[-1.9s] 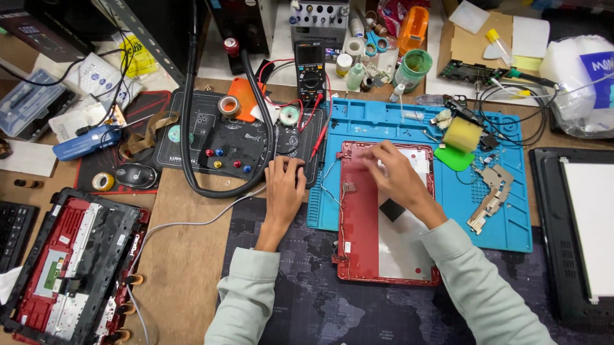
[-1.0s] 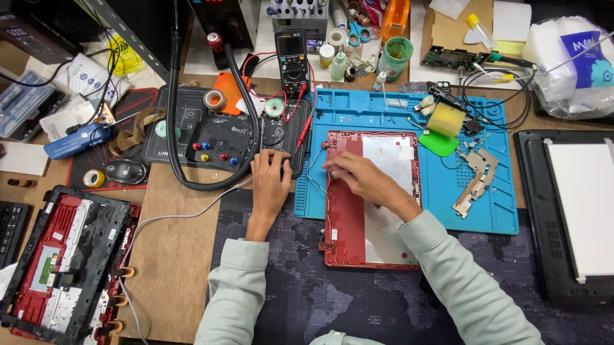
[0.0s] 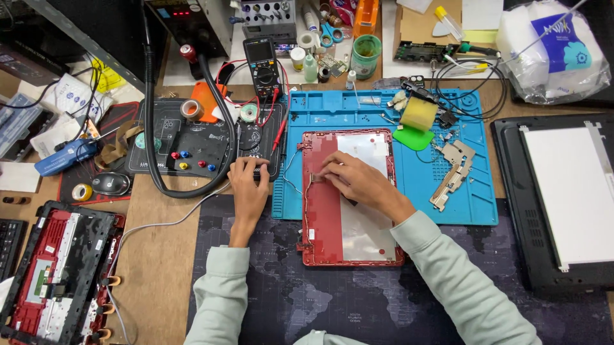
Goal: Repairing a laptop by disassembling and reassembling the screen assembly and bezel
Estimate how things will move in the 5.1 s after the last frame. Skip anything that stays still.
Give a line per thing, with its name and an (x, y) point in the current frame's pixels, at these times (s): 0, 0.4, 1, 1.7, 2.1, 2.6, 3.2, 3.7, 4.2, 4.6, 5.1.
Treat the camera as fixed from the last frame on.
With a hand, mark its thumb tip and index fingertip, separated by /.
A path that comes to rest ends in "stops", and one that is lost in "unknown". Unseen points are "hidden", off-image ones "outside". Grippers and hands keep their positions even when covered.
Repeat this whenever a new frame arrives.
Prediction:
LCD screen panel: (574, 194) (574, 194) (565, 192) (511, 201) (482, 196) (382, 196) (300, 191) (271, 191) (270, 191) (269, 195) (270, 197)
left hand: (262, 166)/(267, 167) (368, 167)/(362, 177) (549, 195)/(537, 190) (537, 191)/(484, 173) (484, 188)/(475, 167) (378, 175)/(371, 169) (280, 181)/(278, 176) (242, 183)/(244, 176) (243, 183)/(243, 175) (246, 183)/(248, 175) (249, 187)/(250, 178)
right hand: (328, 178)/(326, 179) (416, 176)/(406, 167) (596, 193)/outside (544, 201)/(562, 196) (532, 202)/(553, 184) (428, 192)/(434, 176) (343, 186)/(344, 170) (321, 174)/(320, 166) (312, 181)/(311, 180) (314, 176)/(314, 171) (314, 176)/(314, 170)

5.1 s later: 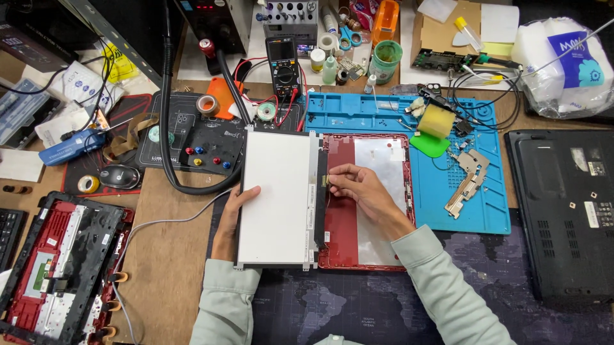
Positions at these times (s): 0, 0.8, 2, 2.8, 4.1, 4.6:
left hand: (265, 187)/(264, 178) (265, 188)/(255, 163) (268, 192)/(255, 159) (267, 190)/(255, 157) (269, 191)/(255, 158) (249, 176)/(253, 158)

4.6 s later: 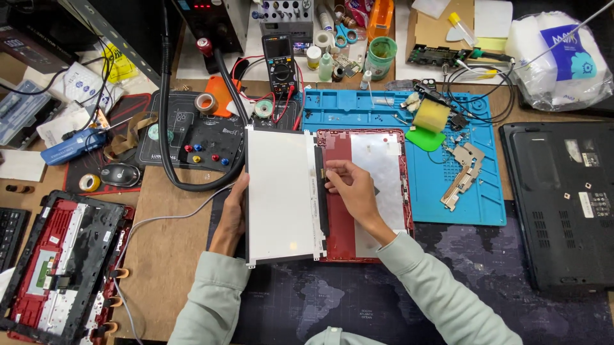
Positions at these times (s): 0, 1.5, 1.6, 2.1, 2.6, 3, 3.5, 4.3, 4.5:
LCD screen panel: (285, 195) (374, 192) (373, 192) (368, 190) (366, 189) (366, 189) (375, 190) (371, 191) (370, 192)
left hand: (248, 171)/(251, 154) (312, 178)/(324, 160) (311, 183)/(323, 165) (308, 214)/(318, 210) (304, 225)/(323, 216) (302, 222)/(323, 216) (302, 223)/(321, 212) (304, 221)/(324, 206) (304, 220)/(324, 203)
right hand: (328, 174)/(327, 164) (417, 153)/(387, 142) (415, 152)/(385, 141) (411, 148)/(382, 136) (410, 147)/(382, 134) (410, 147)/(383, 133) (419, 151)/(394, 136) (417, 150)/(394, 138) (416, 153)/(395, 142)

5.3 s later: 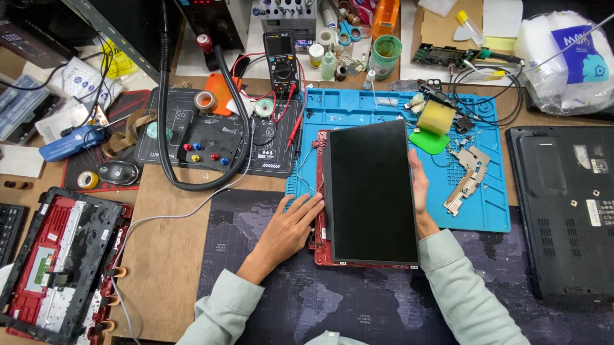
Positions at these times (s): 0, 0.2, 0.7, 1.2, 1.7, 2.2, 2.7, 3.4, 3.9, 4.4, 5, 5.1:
left hand: (307, 221)/(324, 202) (304, 219)/(324, 202) (304, 214)/(320, 202) (310, 211)/(322, 196) (325, 212)/(332, 194) (325, 214)/(331, 196) (324, 213)/(331, 196) (326, 211)/(332, 193) (333, 216)/(335, 197) (325, 200)/(330, 193) (299, 159)/(296, 155) (300, 150)/(291, 145)
right hand: (411, 155)/(388, 142) (418, 153)/(392, 141) (412, 157)/(389, 145) (412, 155)/(391, 147) (387, 173)/(408, 150) (373, 191)/(386, 171) (370, 190)/(384, 172) (334, 178)/(338, 148) (357, 191)/(359, 162) (400, 189)/(419, 177) (397, 178)/(407, 160) (397, 178)/(407, 159)

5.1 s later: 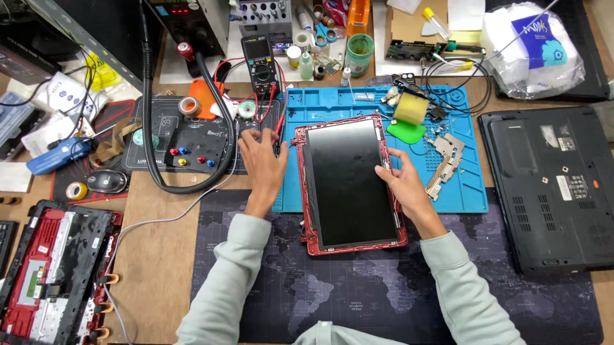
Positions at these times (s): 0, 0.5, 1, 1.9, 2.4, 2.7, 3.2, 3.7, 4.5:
LCD screen panel: (351, 184) (351, 184) (351, 190) (344, 183) (335, 173) (335, 176) (338, 171) stops
red laptop lid cover: (350, 185) (350, 185) (351, 193) (342, 187) (335, 176) (335, 178) (338, 173) stops
left hand: (284, 147)/(274, 143) (261, 134)/(261, 118) (278, 153)/(266, 145) (279, 196)/(279, 177) (275, 191)/(273, 176) (284, 189)/(281, 175) (284, 184)/(269, 168) (357, 177)/(346, 150) (376, 204)/(377, 173)
right hand: (378, 168)/(387, 150) (377, 165)/(385, 147) (374, 164)/(374, 138) (354, 144)/(354, 126) (396, 170)/(401, 157) (396, 174)/(401, 162) (395, 170)/(401, 159) (364, 174)/(373, 145) (376, 225)/(384, 212)

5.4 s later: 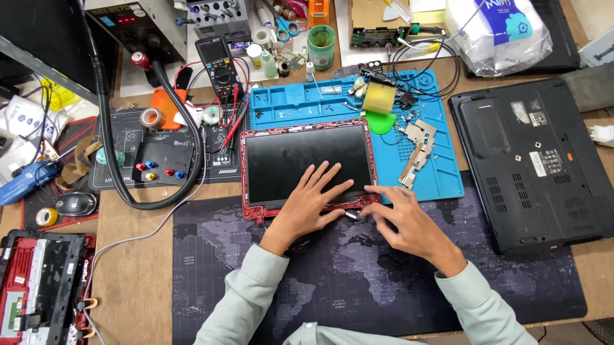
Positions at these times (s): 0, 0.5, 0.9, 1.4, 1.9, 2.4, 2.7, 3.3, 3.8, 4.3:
small laptop hinge piece: (407, 101) (407, 101) (407, 101) (407, 101) (407, 104) (405, 106) (408, 107) (375, 190) stops
left hand: (345, 213)/(353, 183) (288, 185)/(282, 169) (324, 174)/(322, 157) (370, 164)/(371, 146) (370, 163)/(370, 145) (369, 163)/(370, 146) (370, 163)/(370, 145) (373, 178)/(379, 176) (373, 183)/(380, 178) (370, 184)/(376, 177)
right hand: (374, 218)/(367, 216) (360, 197)/(357, 177) (379, 153)/(379, 141) (412, 112)/(417, 99) (399, 111)/(409, 104) (397, 113)/(407, 106) (401, 112)/(412, 104) (372, 203)/(374, 189) (374, 209)/(376, 199) (379, 210)/(380, 207)

